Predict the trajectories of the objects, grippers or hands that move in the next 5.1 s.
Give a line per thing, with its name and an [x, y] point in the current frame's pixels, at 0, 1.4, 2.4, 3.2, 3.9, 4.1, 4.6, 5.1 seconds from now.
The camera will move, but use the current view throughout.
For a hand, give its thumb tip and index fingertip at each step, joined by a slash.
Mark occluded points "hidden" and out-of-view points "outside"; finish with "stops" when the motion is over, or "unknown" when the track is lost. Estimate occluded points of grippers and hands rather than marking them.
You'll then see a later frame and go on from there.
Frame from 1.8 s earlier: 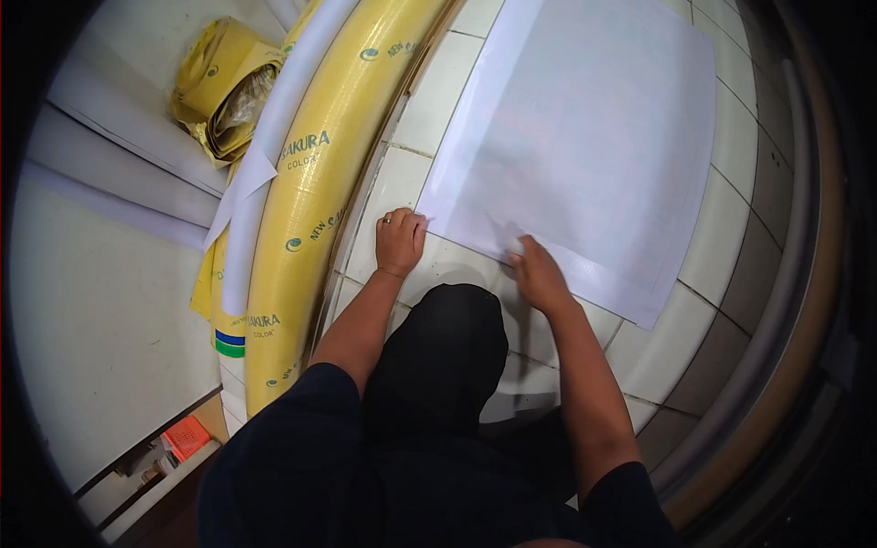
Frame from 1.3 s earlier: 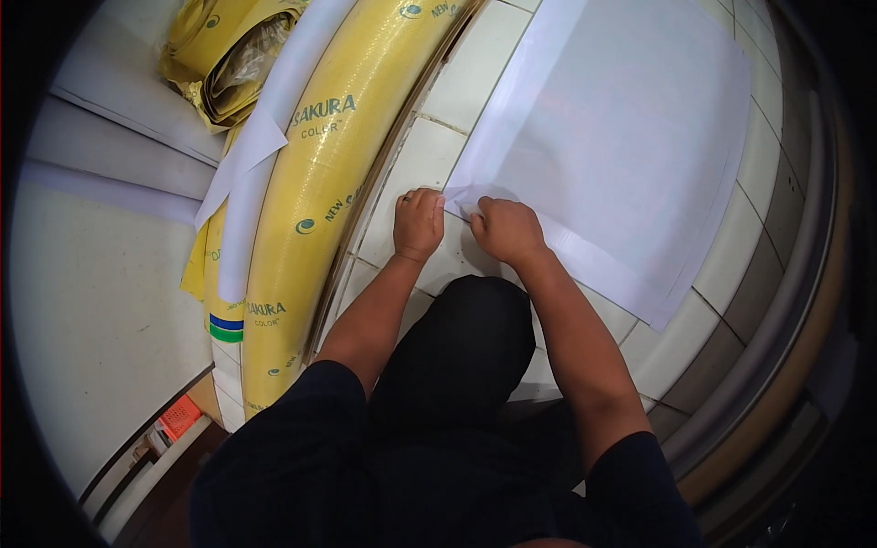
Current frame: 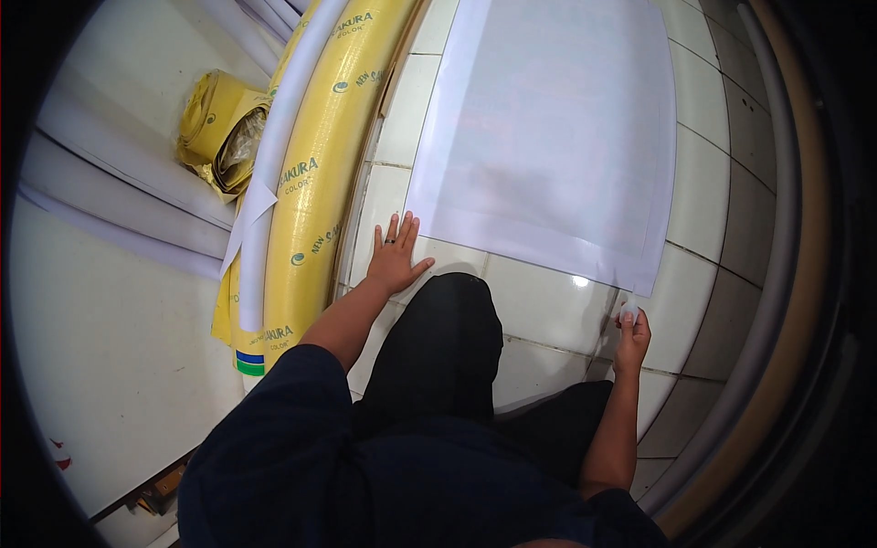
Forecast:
small translucent glue bottle: [628, 312] [440, 217] [424, 233] [429, 232] [426, 237] [425, 235] [434, 216] [602, 301]
left hand: [431, 263]/[413, 220] [410, 247]/[400, 219] [412, 225]/[404, 231] [413, 223]/[407, 228] [413, 223]/[409, 227] [412, 222]/[407, 227] [412, 223]/[407, 228] [411, 229]/[395, 232]
right hand: [626, 311]/[621, 307] [443, 226]/[439, 215] [431, 236]/[423, 229] [430, 241]/[427, 236] [433, 239]/[428, 231] [434, 235]/[430, 228] [440, 218]/[440, 210] [594, 300]/[600, 294]

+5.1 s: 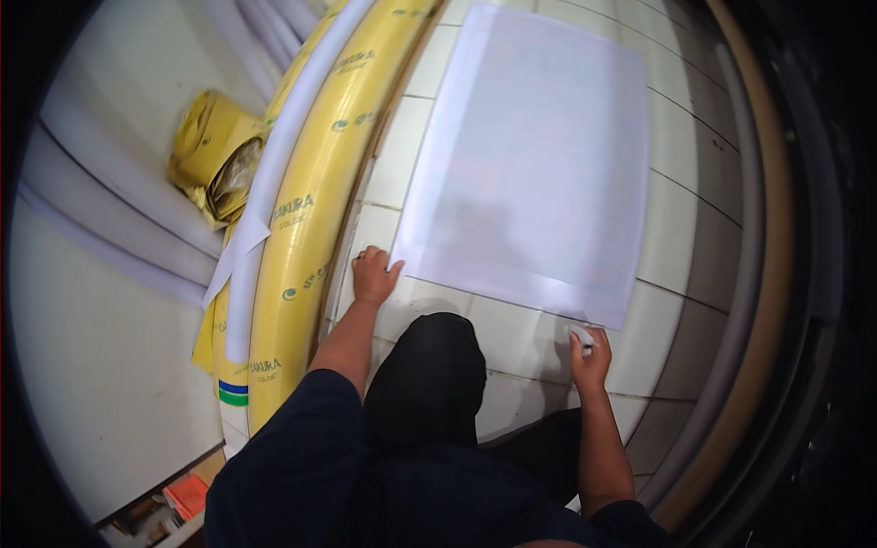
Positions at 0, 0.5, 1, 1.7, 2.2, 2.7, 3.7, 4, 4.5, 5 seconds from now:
green and white printed banner: [537, 158] [537, 158] [537, 158] [537, 158] [561, 159] [591, 148] [527, 151] hidden hidden hidden
small translucent glue bottle: [584, 337] [623, 347] [660, 377] [629, 349] [630, 313] [662, 343] [653, 366] [662, 324] [716, 413] hidden
left hand: [404, 264]/[387, 266] [409, 216]/[376, 200] [427, 238]/[390, 226] [397, 228]/[360, 209] [598, 329]/[615, 291] [756, 89]/[743, 114] [405, 263]/[404, 261] [451, 337]/[425, 307] outside outside
right hand: [576, 336]/[582, 330] [613, 344]/[622, 341] [644, 371]/[658, 365] [618, 355]/[628, 348] [617, 312]/[622, 321] [651, 355]/[657, 342] [651, 364]/[651, 357] [655, 324]/[665, 313] [702, 430]/[716, 405] unknown

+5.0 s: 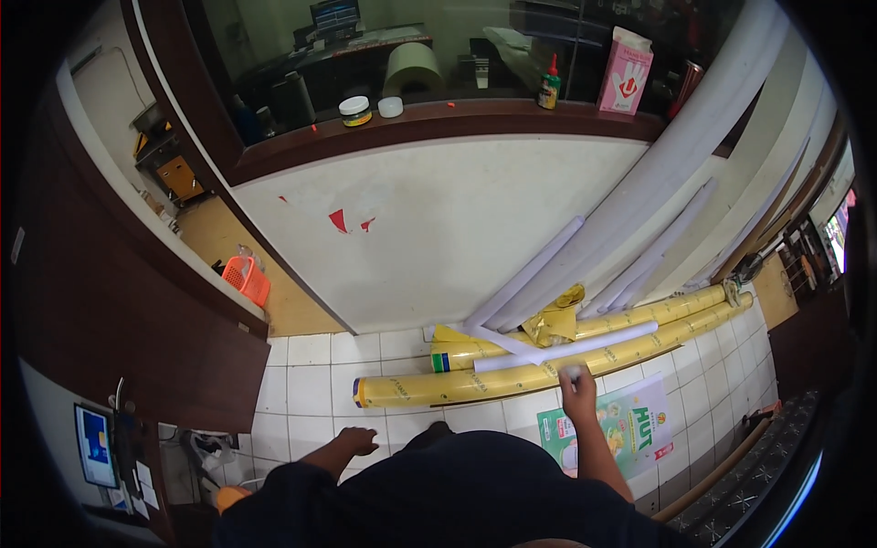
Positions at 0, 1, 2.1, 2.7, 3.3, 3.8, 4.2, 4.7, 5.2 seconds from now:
small translucent glue bottle: [571, 373] [426, 190] [409, 243] [429, 268] [441, 274] [443, 156] [400, 93] [398, 86] [435, 97]
small red bottle cap: [314, 127] hidden [355, 220] [378, 237] [405, 171] [420, 136] [405, 94] [393, 64] [425, 69]
left hand: [378, 448]/[374, 436] [316, 125]/[305, 127] [340, 215]/[362, 200] [370, 238]/[369, 202] [397, 249]/[397, 195] [453, 161]/[450, 163] [412, 105]/[396, 107] [402, 89]/[380, 88] [433, 204]/[431, 182]
right hand: [561, 375]/[566, 372] [426, 200]/[431, 200] [416, 265]/[415, 248] [435, 285]/[432, 270] [434, 286]/[433, 286] [489, 247]/[476, 242] [559, 389]/[553, 379] [651, 413]/[622, 392] [673, 427]/[633, 368]

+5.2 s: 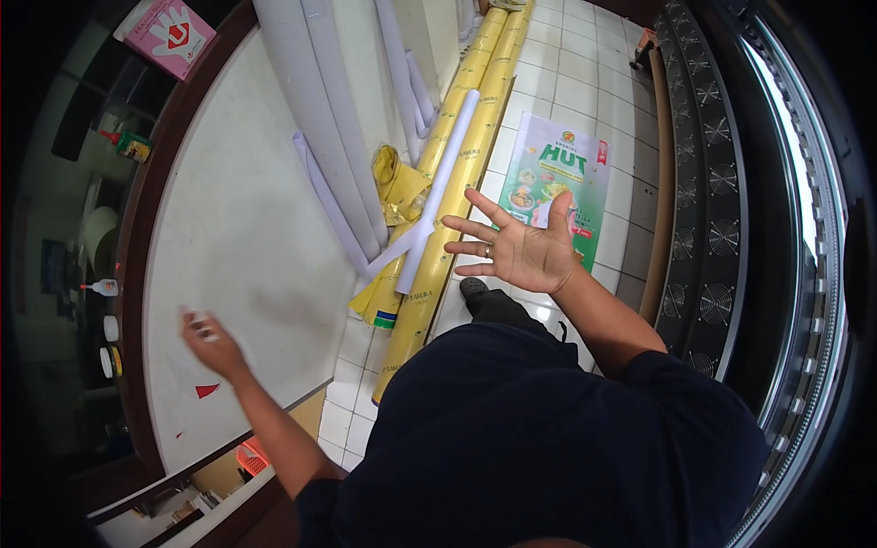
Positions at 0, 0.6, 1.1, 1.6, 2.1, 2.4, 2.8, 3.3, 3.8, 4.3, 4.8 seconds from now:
green and white printed banner: [555, 185] [555, 185] [555, 185] [555, 185] [555, 185] [555, 185] [550, 206] [563, 215] [572, 187] [571, 187] [565, 221]
left hand: [204, 317]/[184, 310] [369, 402]/[362, 393] [413, 402]/[405, 395] [515, 412]/[508, 407] [474, 361]/[467, 360] [485, 288]/[471, 271] [491, 283]/[464, 257] [479, 241]/[462, 233] [540, 248]/[544, 231] [534, 212]/[534, 211] [489, 233]/[492, 229]
right hand: [573, 189]/[464, 194] [652, 379]/[497, 313] [731, 326]/[648, 316] [655, 320]/[637, 318] [570, 348]/[562, 349] [563, 315]/[568, 310] [573, 287]/[591, 289] [559, 304]/[563, 302] [534, 291]/[531, 293] [573, 296]/[571, 299] [595, 304]/[601, 308]

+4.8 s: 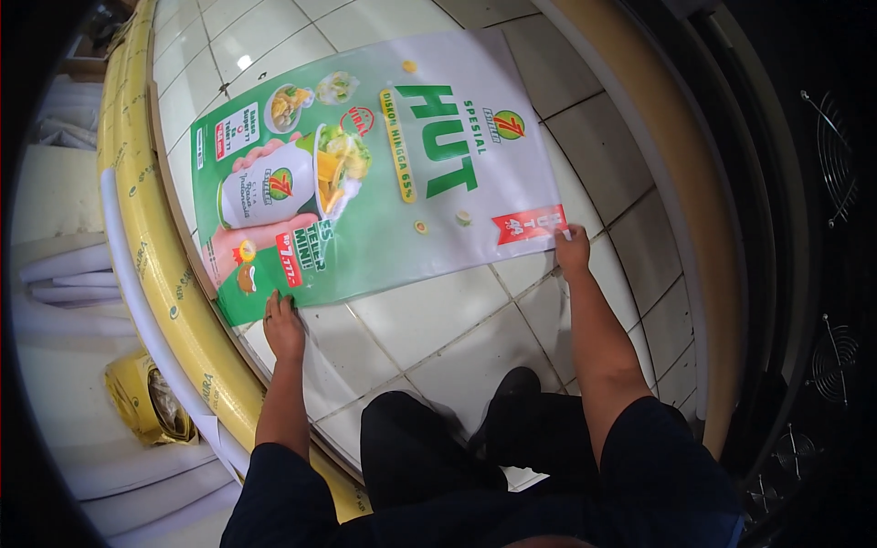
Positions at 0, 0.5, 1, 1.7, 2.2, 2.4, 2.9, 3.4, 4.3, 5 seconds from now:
green and white printed banner: [363, 164] [407, 178] [399, 117] [350, 147] [336, 148] [346, 150] [343, 152] [344, 153] [340, 152] [334, 172]
left hand: [289, 308]/[286, 297] [346, 311]/[328, 308] [380, 276]/[379, 279] [289, 335]/[280, 320] [269, 338]/[261, 325] [321, 334]/[319, 317] [302, 345]/[304, 336] [300, 335]/[293, 323] [307, 323]/[288, 307] [312, 331]/[287, 316]
right hand: [556, 229]/[569, 224] [585, 304]/[583, 309] [399, 315]/[399, 323] [500, 275]/[489, 253] [435, 291]/[428, 283] [443, 288]/[437, 284] [527, 250]/[520, 242] [520, 215]/[517, 199] [511, 207]/[509, 184] [510, 221]/[506, 197]

